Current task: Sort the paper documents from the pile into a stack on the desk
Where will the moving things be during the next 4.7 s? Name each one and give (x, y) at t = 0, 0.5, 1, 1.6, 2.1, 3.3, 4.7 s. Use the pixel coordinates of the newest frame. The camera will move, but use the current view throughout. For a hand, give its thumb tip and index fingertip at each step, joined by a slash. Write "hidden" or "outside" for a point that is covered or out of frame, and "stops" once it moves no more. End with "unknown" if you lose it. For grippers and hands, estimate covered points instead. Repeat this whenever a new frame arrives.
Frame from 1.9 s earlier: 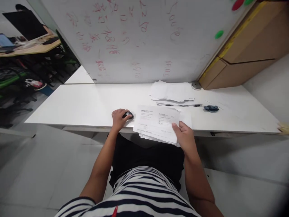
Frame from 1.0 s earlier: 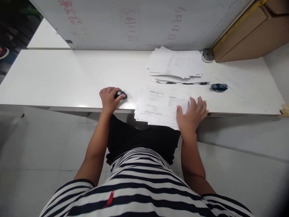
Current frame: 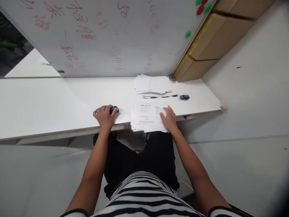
paper set with printed paragraphs: (153, 84) (153, 84) (152, 84) (151, 82) (153, 70) (162, 107) (161, 113)
left hand: (116, 109)/(113, 107) (116, 109)/(112, 108) (116, 110)/(112, 108) (115, 110)/(112, 108) (112, 108)/(106, 106) (154, 107)/(152, 104) (138, 119)/(137, 116)
right hand: (161, 113)/(163, 108) (154, 93)/(153, 88) (153, 92)/(153, 92) (154, 89)/(154, 91) (161, 79)/(160, 80) (165, 109)/(162, 108) (171, 116)/(168, 114)

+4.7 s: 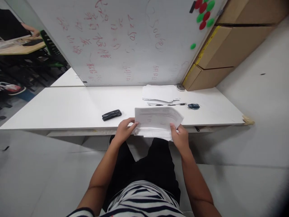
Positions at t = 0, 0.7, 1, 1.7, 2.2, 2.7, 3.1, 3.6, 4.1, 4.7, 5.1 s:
black stapler: (112, 115) (115, 118) (117, 118) (124, 121) (124, 121) (123, 125) (123, 122) (125, 119) (121, 108) (118, 105) (118, 105)
paper set with printed paragraphs: (158, 118) (142, 121) (143, 126) (139, 136) (137, 135) (139, 135) (166, 127) (167, 116) (157, 121) stops
left hand: (136, 122)/(137, 120) (122, 119)/(119, 115) (123, 120)/(121, 116) (124, 116)/(126, 116) (121, 116)/(123, 120) (120, 116)/(122, 119) (120, 117)/(122, 120) (120, 117)/(122, 120) (122, 104)/(120, 108) (119, 102)/(120, 105) (119, 102)/(120, 106)
right hand: (171, 124)/(170, 121) (154, 123)/(152, 117) (156, 128)/(155, 121) (149, 138)/(150, 130) (145, 141)/(146, 133) (154, 143)/(152, 139) (178, 140)/(176, 136) (179, 125)/(182, 121) (167, 122)/(182, 111) (161, 100)/(159, 100) (160, 100)/(160, 101)

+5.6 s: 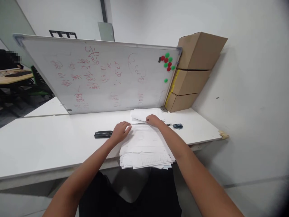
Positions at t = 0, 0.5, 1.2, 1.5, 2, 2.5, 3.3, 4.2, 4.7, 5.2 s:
paper set with one text line: (144, 116) (144, 116) (142, 115) (143, 115) (143, 116) (143, 115) (143, 112) (135, 119) (131, 137) (142, 132)
left hand: (130, 127)/(130, 127) (145, 133)/(141, 132) (132, 123)/(133, 122) (134, 124)/(137, 122) (134, 123)/(135, 123) (136, 119)/(135, 120) (140, 117)/(141, 114) (94, 160)/(101, 151) (124, 144)/(125, 139) (134, 135)/(129, 125)
right hand: (148, 122)/(147, 123) (145, 124)/(146, 121) (144, 122)/(145, 120) (144, 122)/(145, 119) (145, 122)/(146, 119) (142, 124)/(146, 122) unknown

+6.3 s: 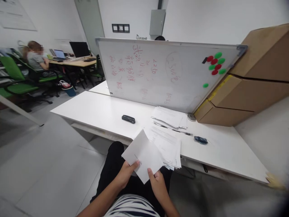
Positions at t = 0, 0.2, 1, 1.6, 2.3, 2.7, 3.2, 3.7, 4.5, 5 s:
black stapler: (128, 119) (128, 119) (129, 118) (128, 122) (127, 124) (130, 127) (130, 128) (131, 128) (130, 128) (128, 126)
paper set with one text line: (143, 156) (143, 151) (160, 149) (143, 143) (144, 147) (142, 147) stops
left hand: (139, 161)/(141, 156) (133, 153)/(132, 148) (129, 119)/(129, 115) (127, 123)/(129, 118) (127, 126)/(128, 121) (129, 128)/(130, 123) (130, 132)/(131, 124) (130, 130)/(131, 125) (130, 125)/(131, 125) (139, 124)/(138, 121)
right hand: (148, 168)/(145, 169) (153, 166)/(151, 170) (161, 159)/(161, 157) (145, 149)/(146, 147) (149, 149)/(151, 146) (147, 148)/(148, 145) (148, 141)/(147, 141) (148, 145)/(152, 140) (145, 146)/(148, 142) (146, 148)/(148, 144)

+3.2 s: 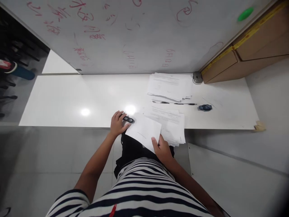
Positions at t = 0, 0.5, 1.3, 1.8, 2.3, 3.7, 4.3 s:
paper set with one text line: (144, 131) (144, 137) (142, 140) (142, 140) (144, 139) (162, 133) (162, 134)
left hand: (129, 123)/(127, 114) (129, 122)/(127, 114) (126, 118)/(127, 116) (136, 112)/(134, 108) (126, 112)/(128, 111) (125, 111)/(127, 113) (124, 111)/(125, 113)
right hand: (153, 138)/(151, 133) (153, 140)/(156, 130) (151, 143)/(152, 133) (152, 143)/(152, 134) (152, 143)/(152, 135) (177, 134)/(177, 129) (170, 130)/(178, 121)

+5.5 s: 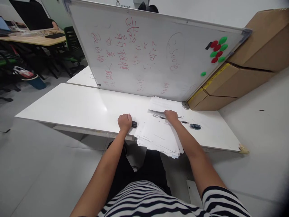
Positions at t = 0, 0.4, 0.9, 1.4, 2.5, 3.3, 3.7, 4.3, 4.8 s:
blank white paper set: (162, 107) (163, 107) (162, 107) (162, 107) (179, 140) (176, 133) (170, 139) (171, 139) (165, 147)
left hand: (129, 115)/(130, 119) (129, 115)/(130, 119) (129, 115)/(129, 119) (128, 115)/(129, 119) (129, 115)/(129, 113) (163, 130)/(158, 126) (163, 133)/(157, 124) (163, 138)/(159, 130) (133, 119)/(131, 121)
right hand: (167, 114)/(165, 114) (166, 113)/(166, 115) (165, 114)/(164, 114) (166, 114)/(166, 114) (182, 138)/(177, 132) (178, 140)/(177, 136) (171, 140)/(168, 137) (169, 152)/(166, 149) (173, 157)/(171, 150)

